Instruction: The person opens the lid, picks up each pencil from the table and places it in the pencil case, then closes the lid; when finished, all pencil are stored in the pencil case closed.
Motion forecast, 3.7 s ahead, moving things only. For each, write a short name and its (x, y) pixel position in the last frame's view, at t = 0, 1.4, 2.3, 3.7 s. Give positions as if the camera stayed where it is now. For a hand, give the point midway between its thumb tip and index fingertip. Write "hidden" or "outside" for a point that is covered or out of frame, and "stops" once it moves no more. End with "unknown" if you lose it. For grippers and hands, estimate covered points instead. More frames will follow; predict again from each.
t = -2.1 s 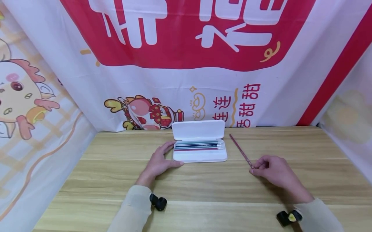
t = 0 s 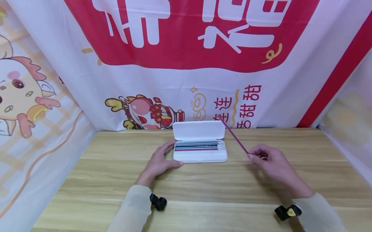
red pencil: (235, 137) (197, 143) (197, 143) hidden
right hand: (245, 154) (215, 143) (216, 142) (219, 144)

